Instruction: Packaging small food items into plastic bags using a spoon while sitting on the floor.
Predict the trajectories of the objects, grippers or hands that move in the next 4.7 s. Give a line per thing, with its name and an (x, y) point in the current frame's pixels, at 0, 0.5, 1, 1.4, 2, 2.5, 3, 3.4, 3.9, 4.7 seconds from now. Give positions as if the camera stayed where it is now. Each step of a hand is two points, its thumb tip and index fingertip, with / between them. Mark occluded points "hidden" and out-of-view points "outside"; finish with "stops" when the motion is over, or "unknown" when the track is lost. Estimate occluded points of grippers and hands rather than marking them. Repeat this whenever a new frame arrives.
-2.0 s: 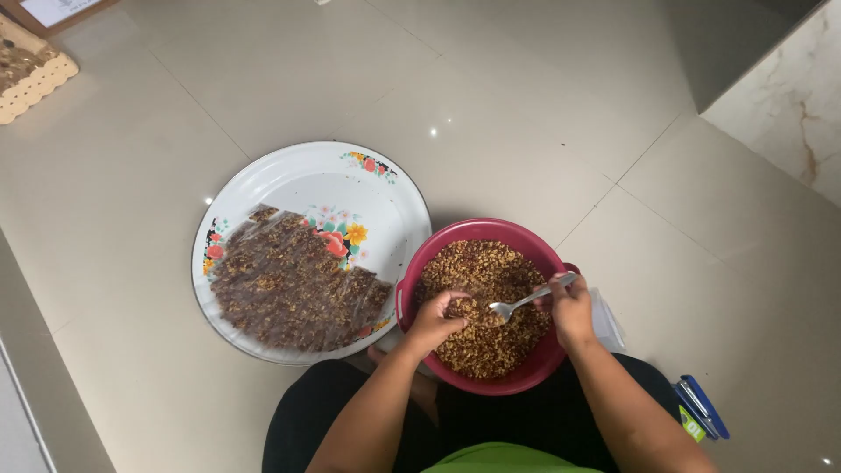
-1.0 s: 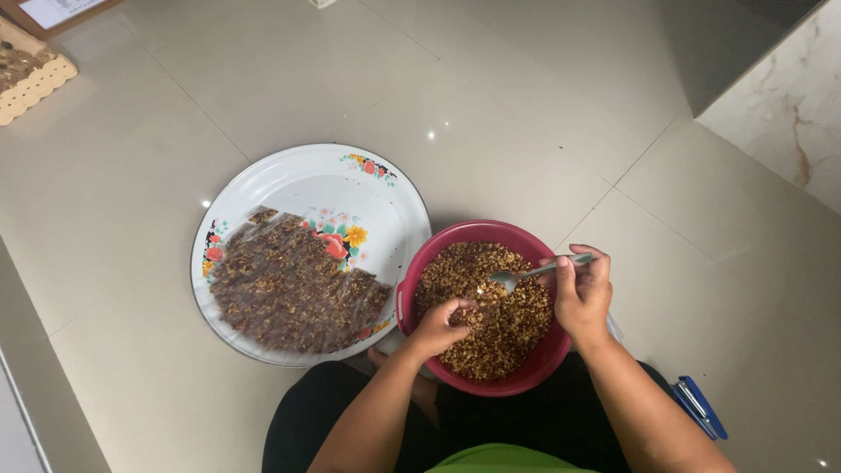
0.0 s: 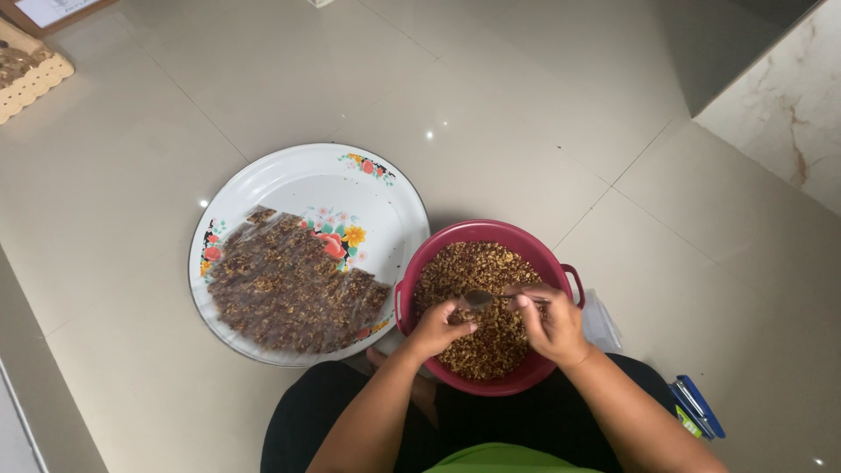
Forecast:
metal spoon: (507, 297) (530, 340) (495, 309) stops
left hand: (473, 329)/(470, 309) (464, 307)/(465, 296) (472, 312)/(473, 301) (470, 322)/(469, 317) (472, 313)/(471, 308) (483, 329)/(482, 318) (479, 328)/(481, 324) (480, 337)/(483, 325) (481, 323)/(483, 322) (484, 343)/(487, 329)
right hand: (517, 294)/(520, 288) (565, 334)/(571, 334) (482, 307)/(477, 296) (481, 315)/(481, 316) (484, 310)/(484, 314) (486, 302)/(472, 306) (485, 307)/(470, 305) (481, 318)/(467, 310) (488, 311)/(474, 309) (487, 312)/(471, 308)

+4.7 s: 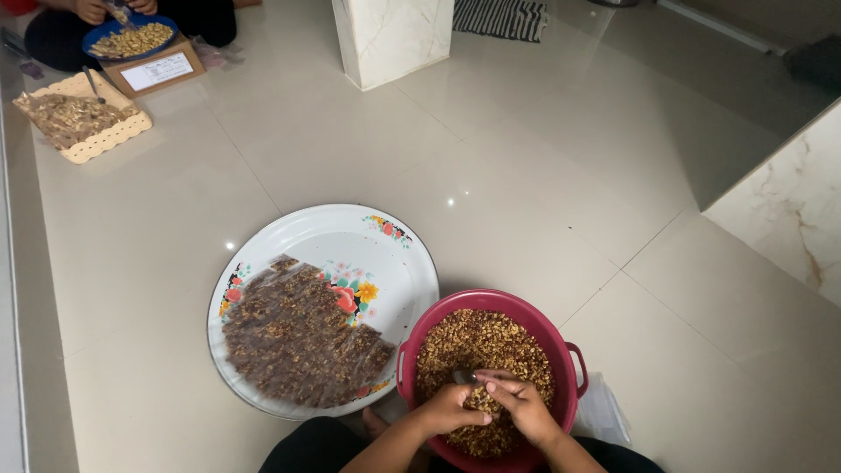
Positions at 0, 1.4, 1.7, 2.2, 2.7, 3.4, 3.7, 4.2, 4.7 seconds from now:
left hand: (484, 420)/(488, 406) (481, 401)/(484, 404) (485, 418)/(491, 398) (479, 398)/(477, 394) (479, 399)/(476, 397) (484, 408)/(487, 404) (475, 390)/(482, 380) (470, 387)/(477, 374) (478, 396)/(485, 387)
right hand: (489, 386)/(474, 381) (503, 382)/(483, 374) (500, 384)/(483, 375) (489, 395)/(486, 388) (488, 400)/(487, 402) (491, 395)/(494, 391) (480, 411)/(477, 404) (479, 414)/(474, 404) (484, 404)/(481, 415)

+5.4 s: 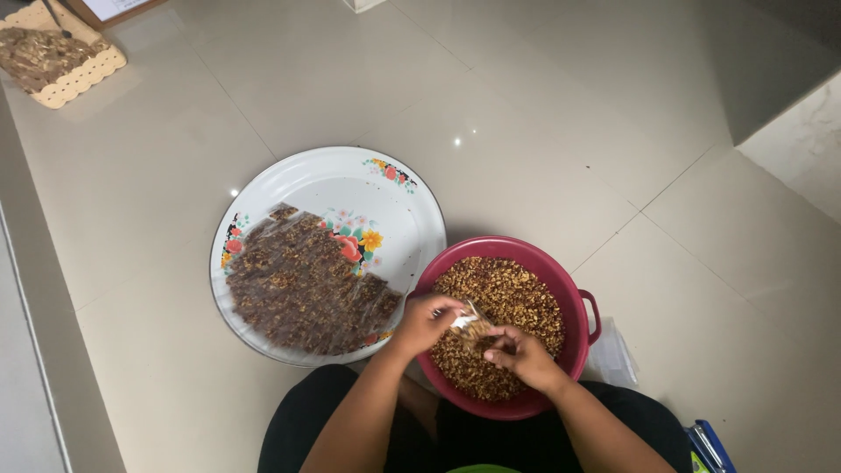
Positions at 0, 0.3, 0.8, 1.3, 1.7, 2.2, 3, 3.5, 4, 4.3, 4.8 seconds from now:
metal spoon: (510, 342) (509, 335) (524, 330) stops
small clear plastic bag: (473, 328) (376, 261) (387, 263) stops
small clear plastic bag: hidden hidden hidden hidden hidden hidden (622, 329) (641, 324) (541, 350) (507, 360) (503, 362)
left hand: (455, 313)/(461, 305) (361, 264)/(365, 250) (354, 284)/(352, 270) (428, 293)/(433, 285) (438, 307)/(442, 298) (488, 368)/(488, 364) (481, 367)/(484, 365) (482, 364)/(485, 362) (497, 359)/(500, 338) (487, 346)/(490, 336) (484, 344)/(487, 343)
right hand: (489, 356)/(487, 339) (527, 355)/(528, 327) (580, 359)/(582, 350) (581, 355)/(578, 350) (606, 348)/(598, 342) (621, 339)/(647, 337) (644, 353)/(636, 354) (656, 350)/(657, 343) (558, 367)/(553, 368) (526, 364)/(521, 366) (520, 370)/(517, 370)

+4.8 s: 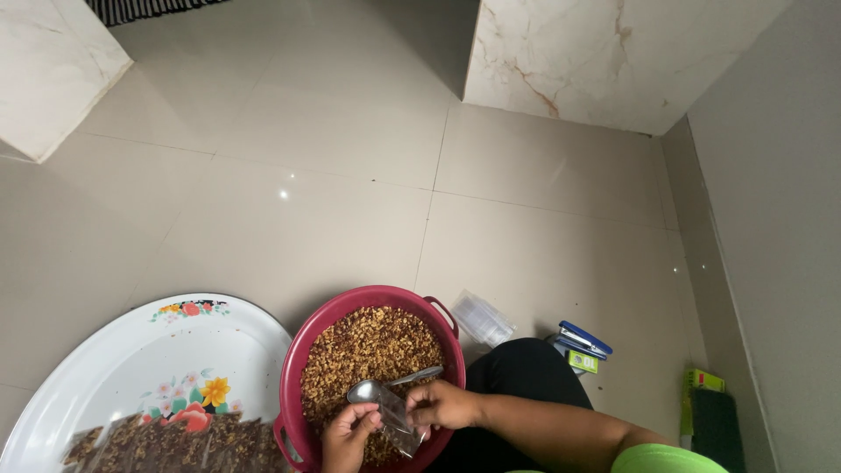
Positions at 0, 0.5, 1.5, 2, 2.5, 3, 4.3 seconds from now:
metal spoon: (396, 382) (396, 382) (396, 382) (396, 382) (396, 382) (396, 382) (416, 358)
small clear plastic bag: (399, 422) (402, 430) (381, 443) (391, 435) (375, 439) (367, 424) (360, 409)
left hand: (376, 417)/(380, 412) (380, 418)/(383, 415) (384, 418)/(396, 417) (406, 450)/(399, 424) (390, 442)/(378, 406) (381, 424)/(367, 400) (376, 412)/(360, 392)
right hand: (413, 421)/(411, 423) (394, 394)/(383, 403) (395, 435)/(393, 444) (399, 435)/(397, 441) (385, 441)/(373, 426) (383, 429)/(370, 414) (427, 369)/(426, 361)

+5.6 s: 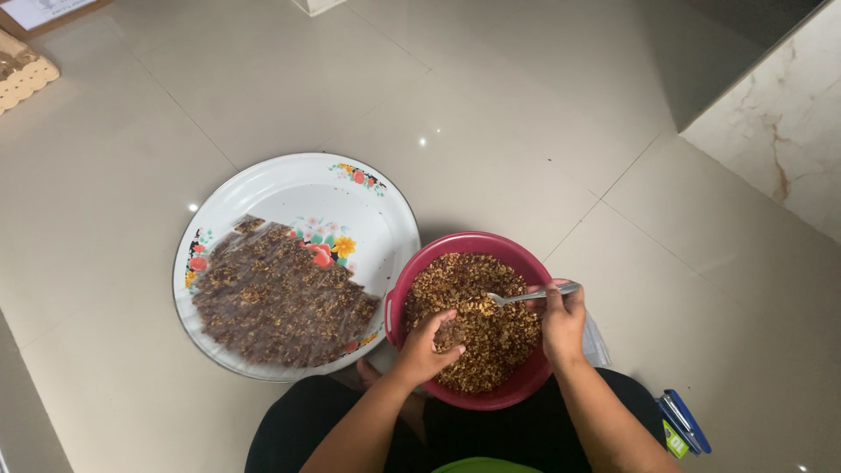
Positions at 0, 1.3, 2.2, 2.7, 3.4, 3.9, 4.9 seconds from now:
metal spoon: (528, 296) (522, 308) (498, 323) (528, 315) (514, 327) (548, 289) (511, 304)
left hand: (462, 350)/(453, 312) (461, 353)/(458, 316) (461, 355)/(458, 337) (457, 339)/(452, 325) (454, 336)/(453, 318) (461, 347)/(462, 325) (465, 352)/(461, 328)
right hand: (555, 282)/(555, 278) (540, 296)/(542, 290) (514, 316)/(512, 307) (547, 299)/(551, 293) (528, 306)/(528, 306) (579, 275)/(583, 268) (522, 296)/(522, 288)

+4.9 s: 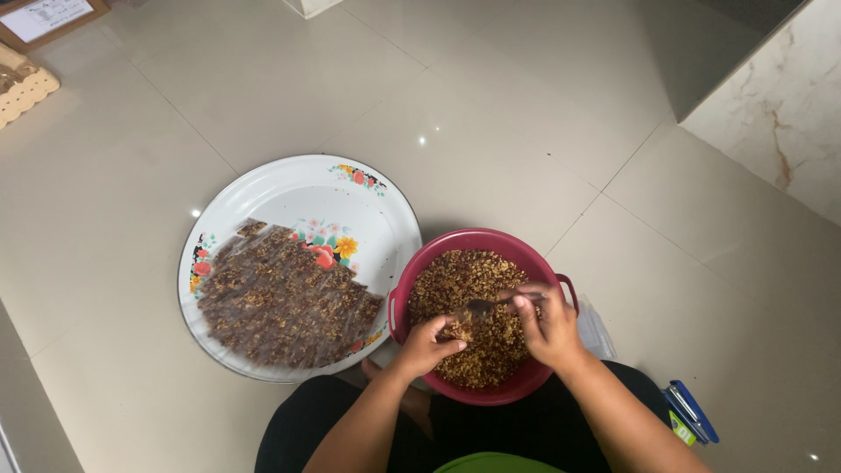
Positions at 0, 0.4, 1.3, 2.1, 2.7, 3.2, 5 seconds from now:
metal spoon: (507, 302) (506, 303) (515, 326) (530, 322) (528, 310) (513, 318) (518, 326)
left hand: (465, 351)/(460, 327) (462, 343)/(458, 327) (453, 332)/(450, 317) (456, 350)/(458, 322) (461, 353)/(464, 326) (459, 351)/(460, 324) (460, 332)/(458, 311)
right hand: (518, 294)/(519, 285) (528, 305)/(527, 305) (536, 315)/(535, 315) (555, 308)/(556, 305) (560, 300)/(566, 295) (542, 320)/(548, 313) unknown

